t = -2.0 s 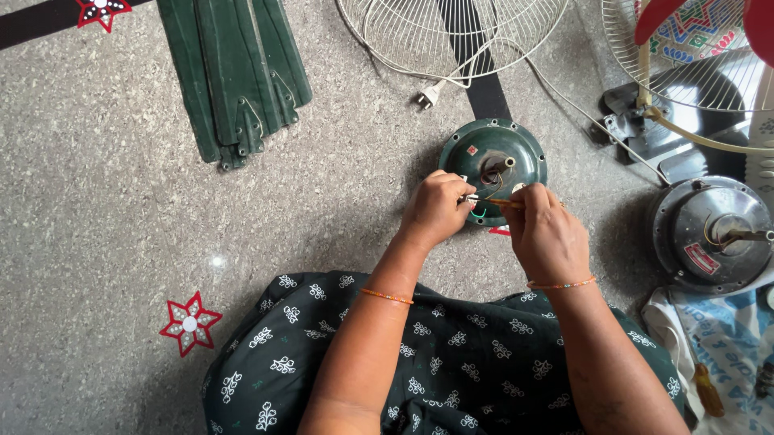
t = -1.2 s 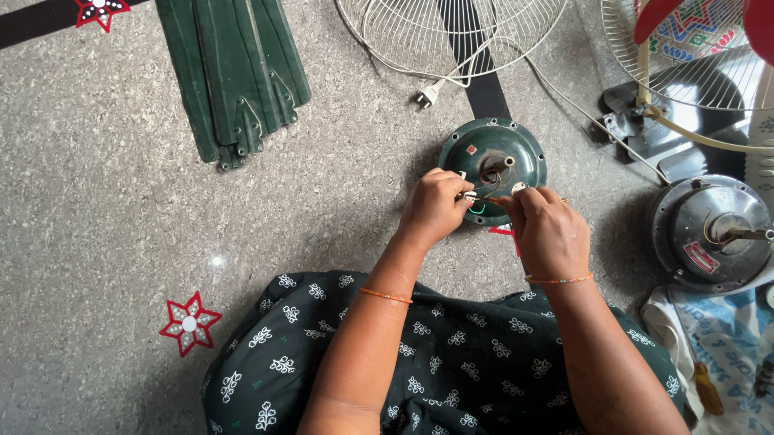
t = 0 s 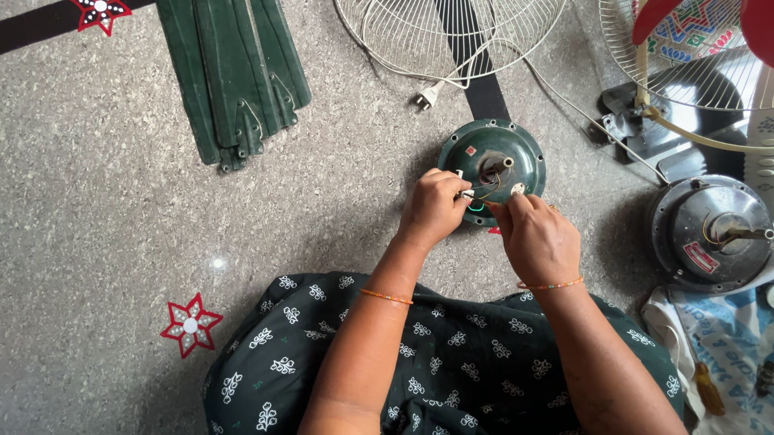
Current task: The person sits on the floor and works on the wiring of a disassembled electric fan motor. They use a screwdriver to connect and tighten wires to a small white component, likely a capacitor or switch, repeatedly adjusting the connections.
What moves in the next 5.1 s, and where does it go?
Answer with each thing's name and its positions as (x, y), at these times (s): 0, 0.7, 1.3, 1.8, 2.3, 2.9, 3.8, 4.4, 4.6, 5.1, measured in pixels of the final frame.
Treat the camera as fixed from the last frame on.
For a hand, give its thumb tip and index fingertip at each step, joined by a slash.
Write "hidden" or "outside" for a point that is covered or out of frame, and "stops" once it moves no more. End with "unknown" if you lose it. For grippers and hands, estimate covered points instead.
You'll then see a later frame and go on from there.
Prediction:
small screwdriver with amber handle: (493, 205) (489, 204) (488, 204) (507, 185) (503, 184) (504, 184) (495, 198) (504, 191) (507, 189) (495, 194)
left hand: (465, 196)/(467, 186) (464, 196)/(467, 187) (469, 197)/(467, 189) (460, 202)/(466, 165) (460, 203)/(466, 165) (454, 204)/(465, 167) (445, 198)/(465, 174) (445, 196)/(465, 174) (447, 198)/(465, 174) (451, 203)/(467, 176)
right hand: (492, 206)/(513, 214) (483, 208)/(501, 208) (485, 210)/(502, 214) (512, 194)/(523, 197) (499, 191)/(504, 182) (505, 201)/(508, 189) (491, 209)/(493, 198) (495, 212)/(505, 208) (495, 198)/(492, 192) (482, 202)/(485, 187)

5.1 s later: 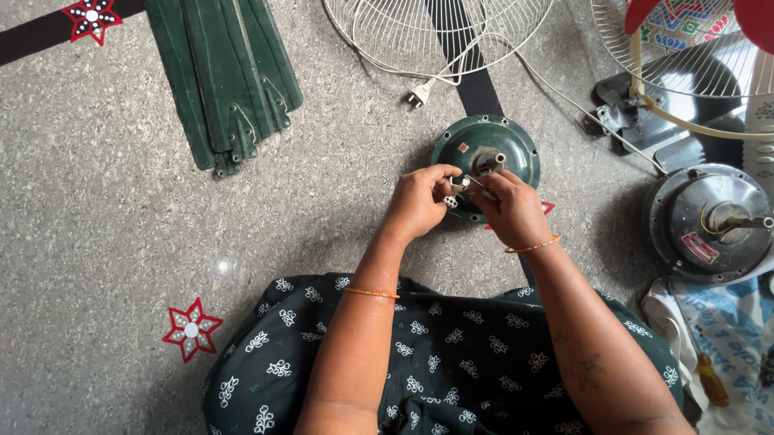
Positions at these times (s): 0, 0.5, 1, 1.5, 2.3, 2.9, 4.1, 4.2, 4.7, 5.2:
small screwdriver with amber handle: (487, 190) (489, 188) (491, 187) (491, 187) (491, 184) (499, 183) (485, 198) (485, 198) (479, 204) (478, 209)
left hand: (444, 201)/(459, 173) (453, 199)/(454, 184) (456, 201)/(456, 188) (461, 199)/(458, 188) (452, 189)/(452, 181) (456, 190)/(452, 180) (444, 176)/(446, 168) (444, 176)/(445, 169) (447, 179)/(448, 170) (453, 186)/(453, 178)
right hand: (475, 198)/(477, 183) (475, 197)/(475, 185) (477, 195)/(477, 182) (475, 197)/(476, 180) (478, 194)/(479, 176) (473, 203)/(470, 183) (462, 206)/(469, 190) (462, 205)/(471, 190) (478, 192)/(472, 184) (476, 190)/(469, 183)

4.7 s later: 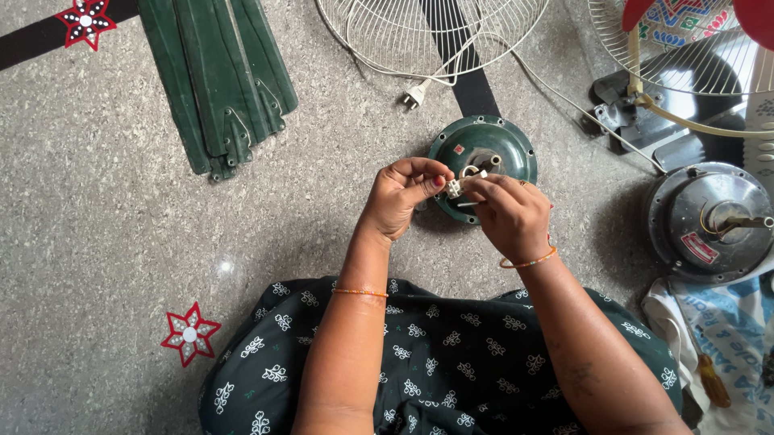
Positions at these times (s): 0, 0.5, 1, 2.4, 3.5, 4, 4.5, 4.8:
small screwdriver with amber handle: (474, 204) (473, 209) (474, 210) (565, 163) (504, 180) (508, 182) (503, 190) (501, 188)
white wire terminal block with ring clip: (457, 186) (457, 186) (464, 180) (436, 160) (437, 164) (449, 169) (455, 172) (457, 174)
left hand: (443, 179)/(444, 170) (448, 187)/(449, 178) (450, 192)/(454, 187) (441, 176)/(439, 160) (439, 176)/(442, 160) (447, 181)/(454, 159) (455, 186)/(461, 163) (458, 183)/(458, 169)
right hand: (473, 192)/(467, 184) (472, 190)/(464, 183) (472, 191)/(461, 183) (537, 163)/(535, 155) (487, 173)/(488, 165) (489, 174)/(488, 167) (484, 183)/(481, 175) (481, 180)/(480, 176)

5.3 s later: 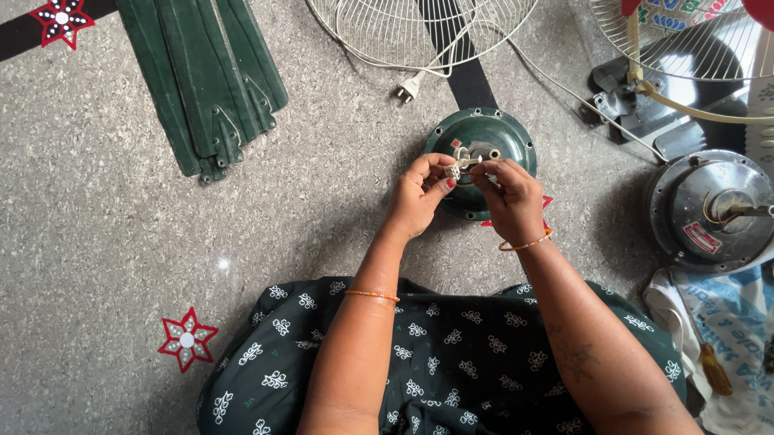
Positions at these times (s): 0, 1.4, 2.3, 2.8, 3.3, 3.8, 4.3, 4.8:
white wire terminal block with ring clip: (453, 169) (455, 172) (457, 177) (466, 183) (467, 187) (468, 188) (469, 191) (460, 188)
left hand: (455, 180)/(456, 165) (454, 184)/(455, 167) (458, 186)/(457, 169) (468, 195)/(471, 169) (470, 194)/(478, 182) (470, 195)/(478, 183) (471, 196)/(478, 186) (457, 199)/(467, 186)
right hand: (477, 177)/(475, 172) (474, 184)/(471, 175) (477, 183)/(472, 174) (485, 188)/(480, 175) (488, 191)/(481, 175) (490, 191)/(481, 178) (490, 194)/(479, 180) (552, 178)/(543, 168)

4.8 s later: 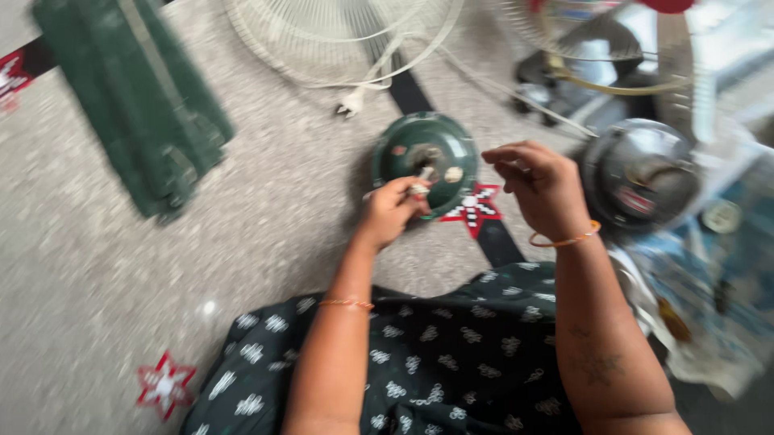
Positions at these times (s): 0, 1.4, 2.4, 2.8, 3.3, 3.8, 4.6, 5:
small screwdriver with amber handle: hidden hidden (483, 163) (483, 162) (479, 176) (472, 182) (470, 186) (486, 177)
white wire terminal block with ring clip: (420, 188) (441, 182) (442, 179) (446, 182) stops
left hand: (419, 199)/(427, 186) (443, 189)/(448, 179) (441, 188)/(449, 175) (445, 190)/(453, 174) (448, 186)/(457, 176) stops
right hand: (499, 166)/(489, 158) (586, 185)/(585, 169) (463, 173)/(479, 170) (463, 170)/(477, 168) (460, 185)/(476, 176) (456, 183)/(473, 176) (456, 188)/(461, 177) (491, 182)/(481, 171)

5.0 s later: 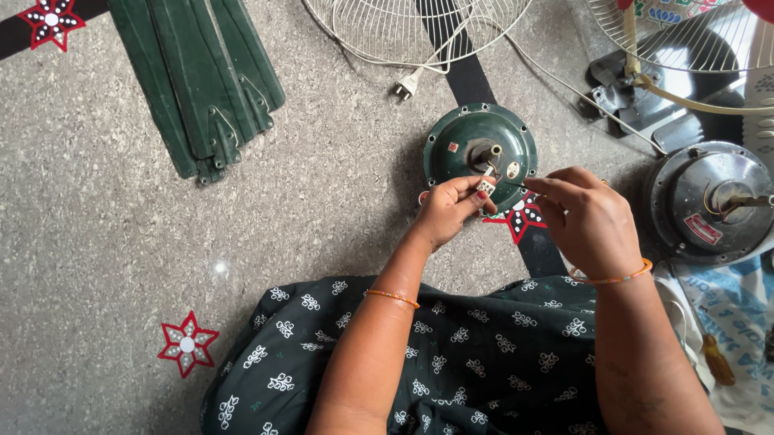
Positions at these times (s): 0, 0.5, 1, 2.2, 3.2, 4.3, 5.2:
small screwdriver with amber handle: (532, 191) (521, 196) (521, 197) (518, 199) (518, 199) (526, 195) (522, 193)
right hand: (537, 197)/(527, 184) (525, 202)/(523, 194) (525, 204)/(523, 196) (521, 206)/(526, 195) (524, 206)/(535, 202) (524, 209)/(520, 182) (521, 198)/(519, 187)

